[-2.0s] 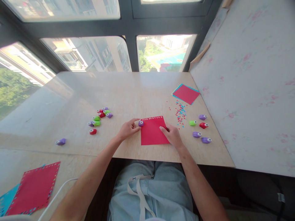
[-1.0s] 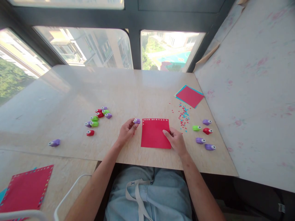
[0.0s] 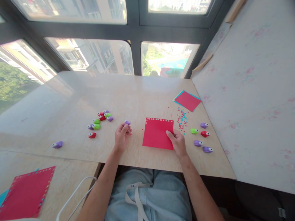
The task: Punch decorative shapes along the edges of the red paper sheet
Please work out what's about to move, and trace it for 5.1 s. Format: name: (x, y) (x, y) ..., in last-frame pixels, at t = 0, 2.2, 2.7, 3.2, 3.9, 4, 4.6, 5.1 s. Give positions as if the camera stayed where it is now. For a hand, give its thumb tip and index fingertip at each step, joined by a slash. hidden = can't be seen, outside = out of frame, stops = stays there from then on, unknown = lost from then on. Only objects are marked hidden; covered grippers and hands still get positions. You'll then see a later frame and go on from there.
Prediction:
red paper sheet with punched edge: (158, 134) (151, 138) (153, 136) (156, 136) (161, 137) (170, 134) (157, 138) (154, 144)
purple craft punch: (127, 123) (198, 137) (197, 137) stops
left hand: (128, 125)/(128, 127) (193, 136)/(195, 138) (192, 137)/(193, 139) (174, 145)/(179, 144) (137, 139)/(139, 137) (138, 138)/(140, 137) (136, 139)/(139, 139) (103, 139)/(105, 137)
right hand: (167, 132)/(166, 134) (160, 135)/(160, 133) (162, 134)/(163, 134) unknown

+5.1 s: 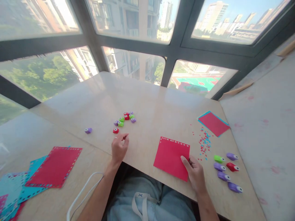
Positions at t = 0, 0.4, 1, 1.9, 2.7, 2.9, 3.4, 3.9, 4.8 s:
red craft punch: (116, 130) (116, 131) (129, 134) (148, 141) (154, 141) (155, 141) stops
left hand: (127, 136)/(128, 135) (118, 133)/(116, 129) (131, 136)/(131, 132) (150, 145)/(149, 137) (152, 143)/(156, 141) (155, 144)/(156, 141) stops
right hand: (182, 158)/(182, 161) (181, 158)/(184, 165) (181, 158)/(180, 162) (181, 157)/(179, 161) (181, 156)/(179, 158) (183, 155)/(180, 155) stops

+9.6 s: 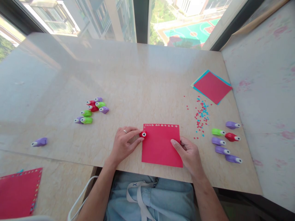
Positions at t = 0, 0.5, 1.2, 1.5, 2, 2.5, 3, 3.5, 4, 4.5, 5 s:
left hand: (142, 138)/(142, 132) (142, 137)/(143, 132) (142, 137)/(143, 131) (141, 136)/(141, 131) (137, 128)/(129, 138) (147, 133)/(137, 140) (148, 130)/(137, 140) (148, 131)/(137, 140) (147, 131)/(137, 139) (146, 131)/(138, 142) (148, 133)/(139, 139)
right hand: (172, 141)/(170, 143) (172, 142)/(169, 142) (172, 139)/(166, 137) (172, 139)/(167, 138) (172, 139)/(168, 139) (171, 141)/(167, 140) (172, 141)/(168, 142) (171, 141)/(168, 143) (171, 141)/(167, 140) stops

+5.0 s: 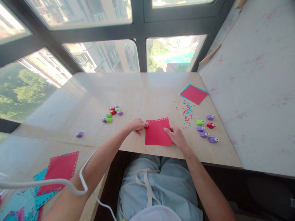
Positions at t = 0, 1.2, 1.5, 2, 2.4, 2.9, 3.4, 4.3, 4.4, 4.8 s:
red paper sheet with punched edge: (158, 132) (158, 132) (158, 132) (159, 133) (166, 128) (160, 130) (192, 123) (169, 146) stops
red craft punch: (147, 125) (146, 126) (145, 126) (140, 122) (140, 121) (140, 121) (140, 121) (185, 119) (191, 123) (194, 124)
left hand: (150, 125)/(144, 129) (145, 128)/(145, 124) (144, 129)/(146, 126) (141, 125)/(139, 123) (141, 124)/(139, 122) (141, 124)/(140, 122) (141, 124)/(139, 122) (182, 123)/(184, 120) (189, 126)/(191, 124) (192, 126)/(194, 126)
right hand: (165, 128)/(163, 130) (166, 129)/(164, 131) (166, 129)/(164, 130) (166, 129)/(165, 131) (175, 127)/(175, 131) (169, 126)/(168, 128) (201, 120)/(205, 126) (178, 139)/(178, 144) stops

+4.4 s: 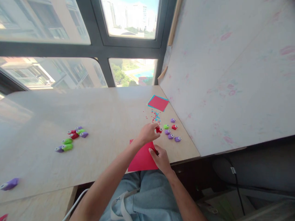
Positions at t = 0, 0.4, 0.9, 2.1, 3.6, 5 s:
red paper sheet with punched edge: (143, 158) (144, 158) (142, 156) (142, 155) (136, 146) (136, 142)
green craft punch: (68, 147) (68, 147) (68, 147) (67, 149) (107, 144) (120, 143)
left hand: (157, 133)/(159, 131) (161, 132)/(163, 132) (152, 126)/(153, 125) (68, 152)/(60, 149) (108, 146)/(108, 139) (118, 145)/(120, 140)
right hand: (150, 149)/(151, 154) (151, 150)/(151, 155) (151, 149)/(150, 154) (147, 148)/(151, 153) (143, 140)/(147, 146) (142, 136)/(141, 138)

